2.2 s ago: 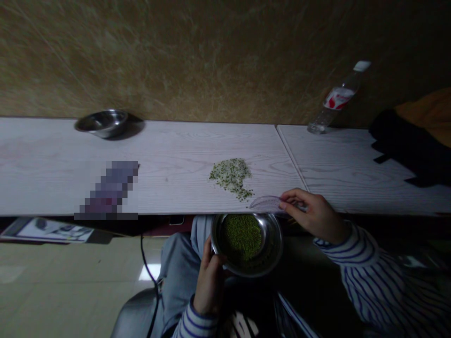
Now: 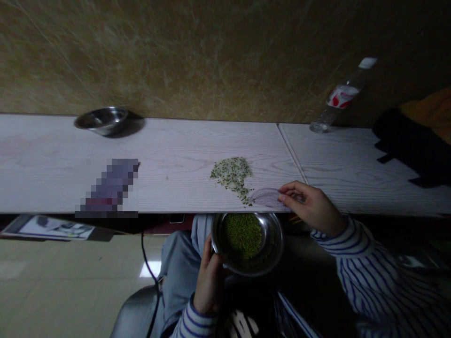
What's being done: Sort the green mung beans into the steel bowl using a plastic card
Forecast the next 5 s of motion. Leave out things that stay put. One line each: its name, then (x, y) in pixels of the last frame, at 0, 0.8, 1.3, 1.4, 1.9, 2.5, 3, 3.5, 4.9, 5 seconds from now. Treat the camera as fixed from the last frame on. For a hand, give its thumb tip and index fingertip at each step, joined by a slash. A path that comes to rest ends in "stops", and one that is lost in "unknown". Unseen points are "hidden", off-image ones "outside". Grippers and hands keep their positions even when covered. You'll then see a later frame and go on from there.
steel bowl with mung beans: (247, 242) (247, 242) (247, 241) (247, 241) (247, 242) (243, 242) (234, 245) hidden (242, 242) (243, 242)
clear plastic protractor card: (267, 196) (265, 196) (263, 197) (262, 197) (259, 197) (261, 196) (273, 191) (274, 189) (241, 185) (238, 184)
left hand: (225, 250)/(216, 230) (224, 250)/(216, 230) (225, 250)/(214, 229) (225, 251)/(215, 229) (225, 250)/(215, 229) (222, 251)/(213, 230) (211, 257)/(205, 238) unknown
right hand: (276, 194)/(278, 194) (275, 195)/(276, 193) (272, 196)/(273, 194) (272, 195)/(272, 194) (270, 196)/(268, 194) (269, 195)/(271, 193) (283, 189)/(285, 187) (285, 188)/(285, 183) (248, 179)/(240, 174) (246, 177)/(239, 173)

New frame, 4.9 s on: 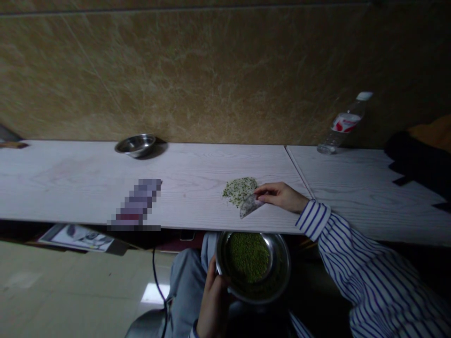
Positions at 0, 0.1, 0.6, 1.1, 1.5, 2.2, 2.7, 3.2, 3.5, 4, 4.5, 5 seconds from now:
clear plastic protractor card: (251, 205) (249, 203) (247, 197) (252, 188) (255, 189) (257, 190) (260, 194) (276, 195) (275, 197) (272, 199) (273, 199) (275, 203)
right hand: (258, 199)/(251, 194) (256, 197)/(249, 193) (254, 193)/(248, 189) (259, 187)/(254, 181) (263, 187)/(258, 181) (265, 188)/(261, 183) (270, 192)/(265, 187) (283, 194)/(281, 189) (281, 197)/(280, 191) (280, 197)/(278, 192) (281, 199)/(278, 193) (284, 203)/(282, 196)

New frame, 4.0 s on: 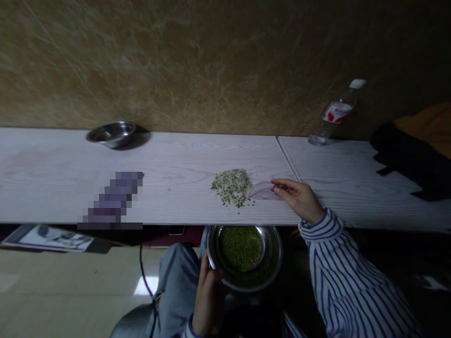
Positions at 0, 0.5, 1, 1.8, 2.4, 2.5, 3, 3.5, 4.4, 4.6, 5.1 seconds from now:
clear plastic protractor card: (263, 191) (264, 191) (266, 194) (262, 198) (259, 197) (259, 197) (256, 198) (255, 199) (249, 197) (248, 198) (253, 201)
right hand: (271, 189)/(269, 183) (272, 191)/(269, 184) (275, 195)/(273, 188) (271, 198)/(270, 192) (269, 197)/(267, 191) (268, 196)/(266, 190) (266, 197)/(263, 191) (266, 198)/(262, 192) (260, 197)/(255, 190) (259, 198)/(254, 191) (262, 198)/(259, 192)

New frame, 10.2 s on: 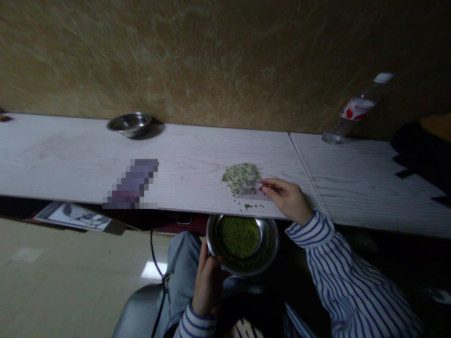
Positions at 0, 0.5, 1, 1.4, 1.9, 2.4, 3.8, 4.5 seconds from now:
clear plastic protractor card: (251, 188) (250, 186) (249, 186) (245, 187) (249, 193) (259, 189) (270, 199) (254, 206)
right hand: (260, 188)/(256, 183) (260, 186)/(257, 181) (260, 185)/(255, 180) (256, 186)/(250, 180) (260, 188)/(254, 183) (268, 187)/(264, 183) (281, 203)/(279, 196) (266, 208)/(262, 201)

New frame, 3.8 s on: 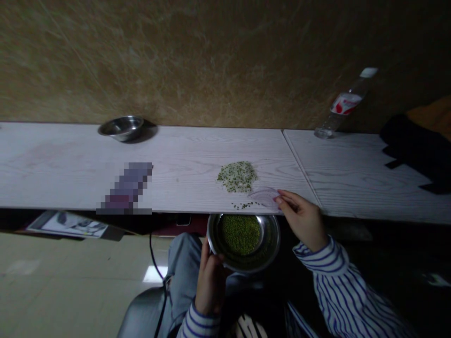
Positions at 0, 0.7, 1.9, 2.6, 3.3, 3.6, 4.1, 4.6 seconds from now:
steel bowl with mung beans: (244, 239) (240, 239) (224, 248) (226, 239) (225, 231) (228, 230) stops
clear plastic protractor card: (265, 196) (250, 204) (261, 200) (273, 176) (238, 182) (238, 173) (247, 187) (254, 153)
left hand: (222, 251)/(214, 229) (218, 252)/(211, 229) (204, 267)/(198, 244) (204, 249)/(198, 231) (204, 232)/(196, 221) (207, 231)/(199, 219) (210, 233)/(200, 221) (208, 235)/(200, 222)
right hand: (276, 199)/(274, 192) (261, 205)/(258, 198) (275, 200)/(273, 192) (280, 180)/(280, 170) (250, 178)/(241, 176) (248, 170)/(241, 167) (258, 180)/(250, 179) (259, 154)/(258, 150)

